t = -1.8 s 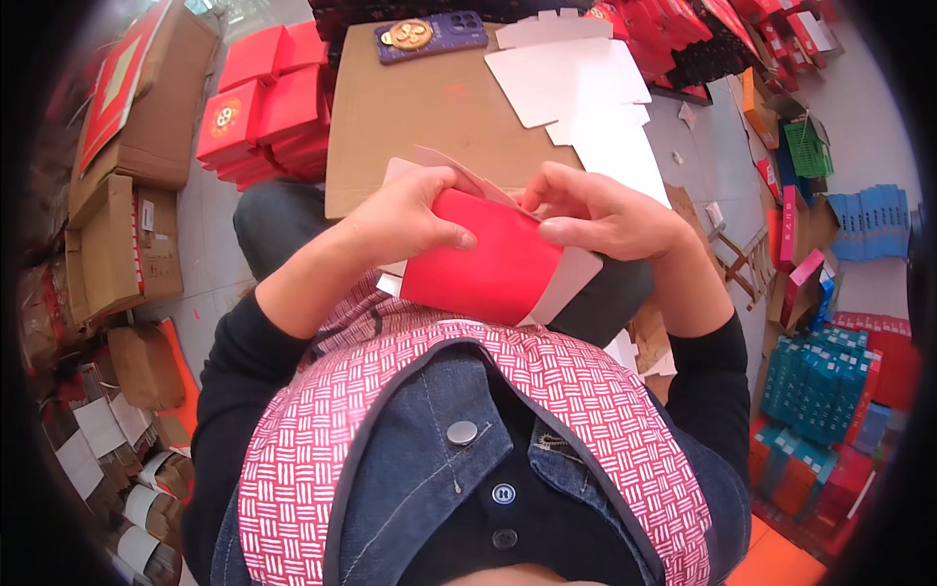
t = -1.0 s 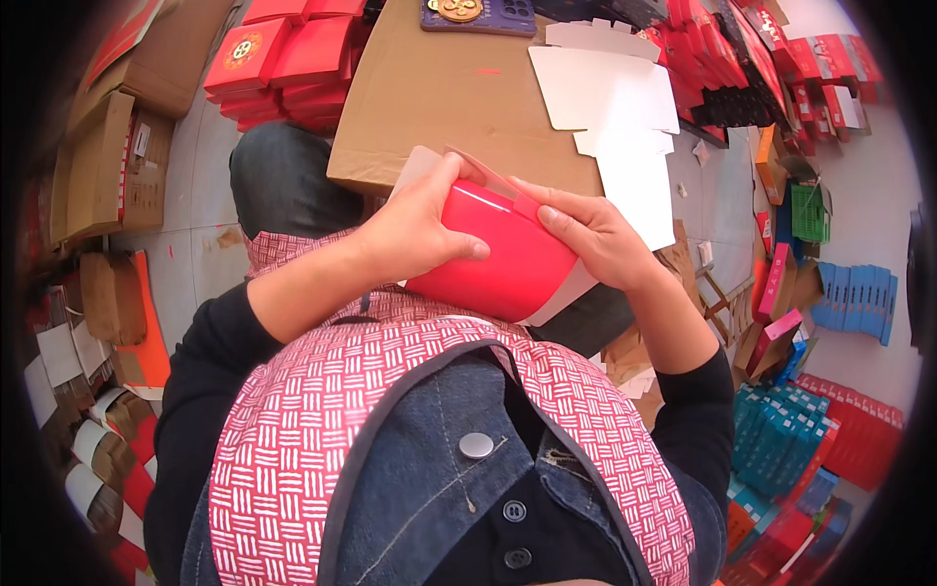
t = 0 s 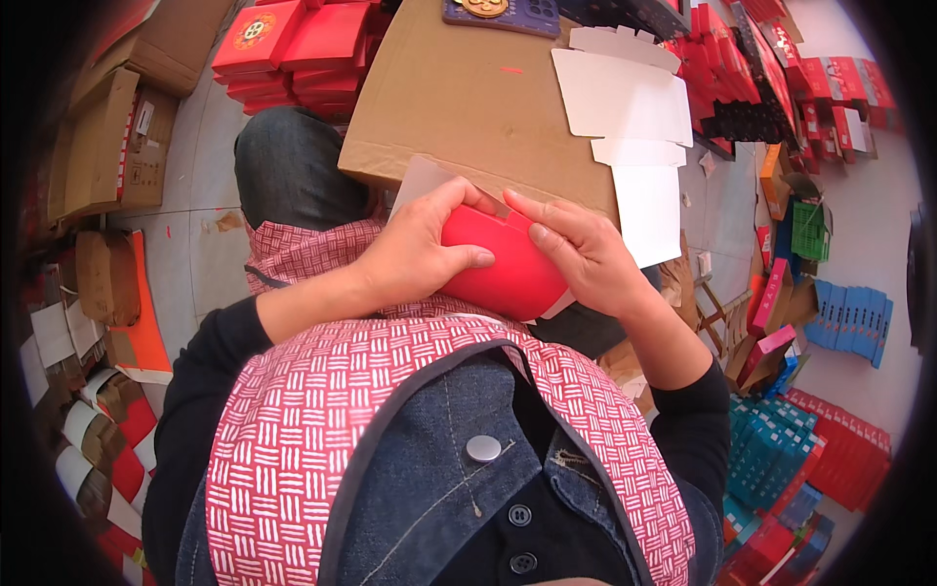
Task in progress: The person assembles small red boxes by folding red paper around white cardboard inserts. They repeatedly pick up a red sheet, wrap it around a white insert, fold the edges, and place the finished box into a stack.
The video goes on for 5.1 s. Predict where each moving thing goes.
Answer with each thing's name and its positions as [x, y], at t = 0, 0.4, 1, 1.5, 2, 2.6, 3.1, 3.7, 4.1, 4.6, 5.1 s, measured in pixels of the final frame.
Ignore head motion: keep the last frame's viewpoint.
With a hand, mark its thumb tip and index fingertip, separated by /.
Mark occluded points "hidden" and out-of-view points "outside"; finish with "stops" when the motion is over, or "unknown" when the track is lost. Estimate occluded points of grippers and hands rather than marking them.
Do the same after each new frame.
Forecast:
red gift box with gold emblem: [501, 261] [490, 257] [492, 257] [547, 140] [495, 204] [501, 175] [492, 199] stops
left hand: [489, 256]/[485, 213] [483, 221]/[490, 218] [490, 212]/[500, 207] [478, 90]/[420, 12] [469, 128]/[487, 118] [473, 93]/[495, 97] [482, 114]/[499, 121] [480, 115]/[487, 101] [484, 132]/[493, 103] [478, 122]/[485, 115] [531, 155]/[532, 144]
right hand: [537, 231]/[513, 195] [535, 241]/[511, 199] [550, 261]/[520, 215] [590, 196]/[620, 130] [575, 180]/[561, 162] [579, 142]/[579, 128] [538, 117]/[519, 118] [527, 144]/[507, 109] [523, 144]/[504, 116] [564, 136]/[547, 128] [556, 147]/[541, 141]

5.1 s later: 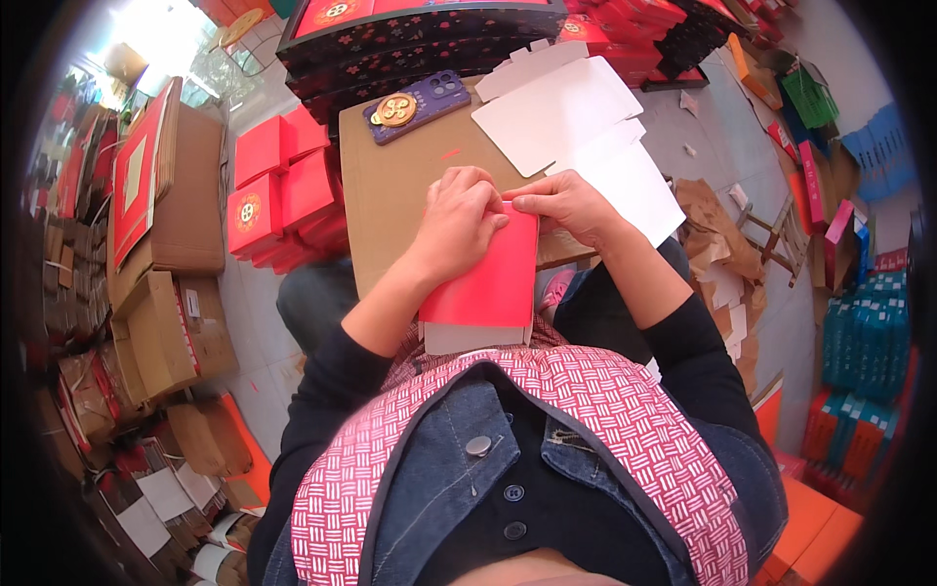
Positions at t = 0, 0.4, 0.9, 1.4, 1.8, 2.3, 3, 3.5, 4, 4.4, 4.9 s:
red gift box with gold emblem: [488, 274] [484, 274] [466, 287] [465, 214] [436, 229] [417, 220] [493, 211] [460, 190] [529, 222] [509, 277] [500, 277]
small wrapped snack packet: hidden hidden hidden hidden hidden [625, 245] [667, 199] hidden hidden hidden hidden
left hand: [498, 218]/[493, 209] [493, 213]/[485, 208] [499, 240]/[477, 207] [406, 171]/[432, 190] [396, 180]/[411, 191] [387, 180]/[412, 190] [429, 182]/[462, 183] [392, 198]/[431, 175] [465, 225]/[444, 181] [479, 245]/[478, 224] [456, 233]/[463, 236]
right hand: [516, 198]/[505, 198] [522, 198]/[508, 202] [508, 236]/[499, 213] [706, 236]/[703, 234] [602, 260]/[625, 260] [628, 235]/[631, 244] [698, 175]/[697, 178] [541, 155]/[552, 122] [565, 235]/[599, 174] [551, 243]/[534, 230] [558, 218]/[552, 200]

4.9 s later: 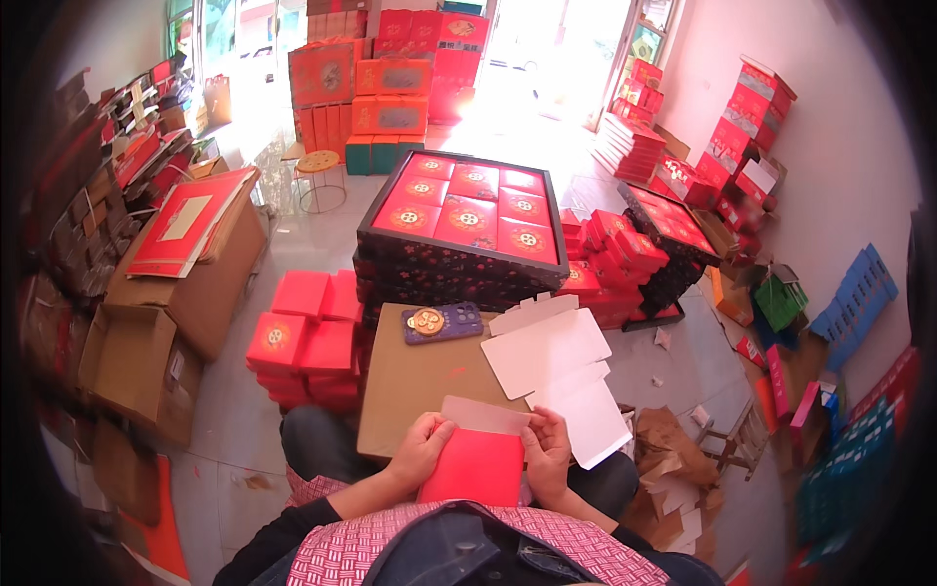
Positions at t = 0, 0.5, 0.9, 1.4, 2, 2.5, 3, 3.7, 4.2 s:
red gift box with gold emblem: [474, 466] [479, 470] [480, 464] [481, 463] [477, 469] [472, 473] [468, 471] [461, 475] [458, 478]
left hand: [448, 427]/[452, 431] [459, 429]/[460, 421] [465, 429]/[453, 409] [475, 444]/[467, 420] [467, 447]/[460, 423] [468, 438]/[457, 433] [462, 439]/[448, 435] [456, 450]/[450, 433] [447, 450]/[442, 436]
right hand: [528, 431]/[526, 417] [487, 424]/[475, 416] [488, 420]/[472, 406] [494, 420]/[475, 407] [517, 415]/[501, 415] [500, 418]/[490, 418] [513, 422]/[497, 413] [513, 440]/[497, 436] [507, 445]/[493, 438]

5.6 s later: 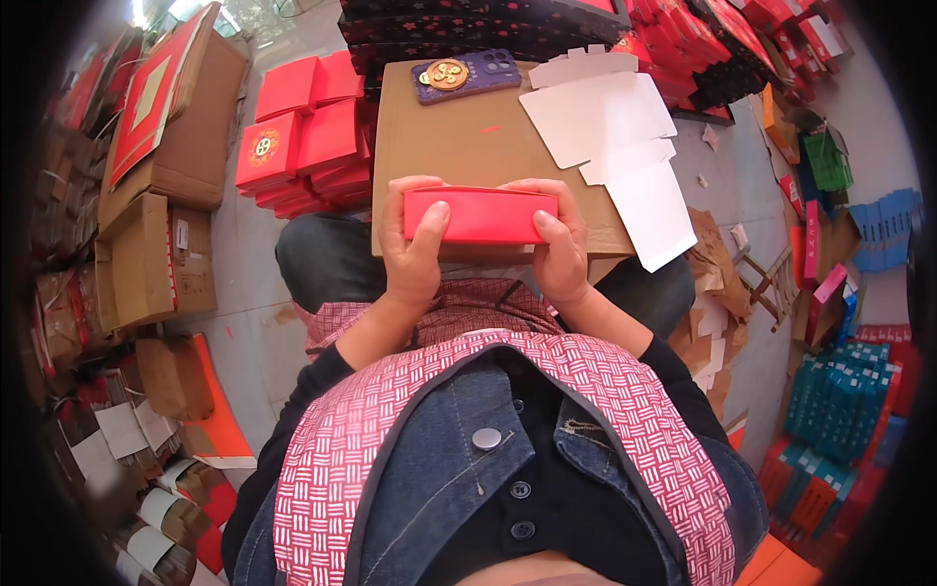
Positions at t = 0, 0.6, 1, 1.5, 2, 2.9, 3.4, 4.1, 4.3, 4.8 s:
red gift box with gold emblem: [480, 215] [483, 201] [481, 166] [305, 95] [312, 58] [329, 53] [277, 53] [356, 46] [347, 70] [329, 73]
left hand: [440, 205]/[436, 183] [468, 218]/[431, 178] [445, 179]/[430, 174] [278, 110]/[279, 121] [292, 64]/[277, 81] [320, 50]/[294, 60] [272, 52]/[251, 69] [274, 63]/[258, 72] [274, 87]/[252, 104] [244, 92]/[217, 93]
right hand: [539, 214]/[520, 185] [536, 216]/[530, 173] [512, 155]/[505, 143] [446, 173]/[452, 152] [480, 204]/[486, 175] [482, 191]/[474, 165] [357, 91]/[364, 90] [362, 39]/[382, 31] [370, 63]/[376, 61] [369, 67]/[357, 52]

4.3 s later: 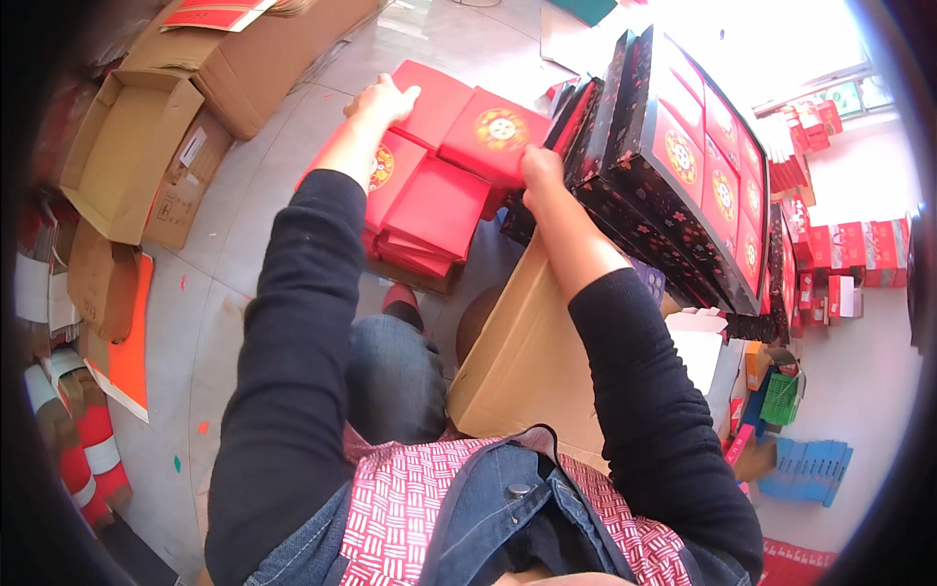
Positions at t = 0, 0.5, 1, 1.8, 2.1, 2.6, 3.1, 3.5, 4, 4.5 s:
red and white cardboard box blank: [695, 352] [695, 352] [695, 352] [655, 406] [620, 417] [589, 422] [579, 479] stops
left hand: [417, 88]/[377, 80] [402, 78]/[368, 47] [548, 398]/[574, 364] [589, 460]/[604, 457] [576, 443]/[590, 449] [606, 459]/[641, 427] [588, 472]/[596, 445] [587, 466]/[594, 441] [587, 474]/[593, 444] [597, 466]/[596, 462]
right hand: [522, 149]/[524, 147] [574, 212]/[570, 179] [634, 498]/[639, 495] [610, 478]/[617, 482] [622, 503]/[645, 490] [651, 392]/[654, 387] [645, 457]/[621, 453] [612, 480]/[610, 447] [622, 470]/[614, 447] [619, 472]/[616, 450]

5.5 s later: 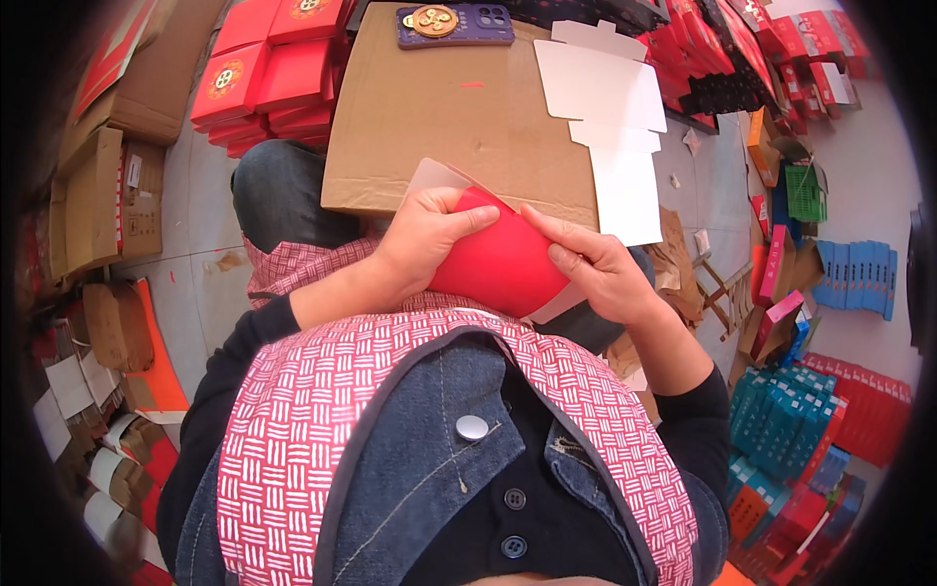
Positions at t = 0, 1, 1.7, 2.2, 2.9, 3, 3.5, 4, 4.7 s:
red and white cardboard box blank: [498, 259] [476, 212] [478, 215] [486, 231] [482, 230] [482, 230] [483, 232] [480, 230] [487, 241]
left hand: [491, 208]/[504, 211] [458, 148]/[459, 109] [447, 136]/[466, 142] [473, 161]/[478, 164] [465, 187]/[453, 137] [464, 184]/[452, 135] [461, 175]/[463, 156] [462, 173]/[457, 144] [471, 189]/[467, 164]
right hand: [552, 251]/[526, 214] [554, 159]/[534, 139] [547, 161]/[540, 151] [495, 161]/[496, 157] [496, 169]/[476, 145] [497, 170]/[477, 146] [490, 173]/[472, 154] [483, 167]/[474, 153] [481, 173]/[482, 168]

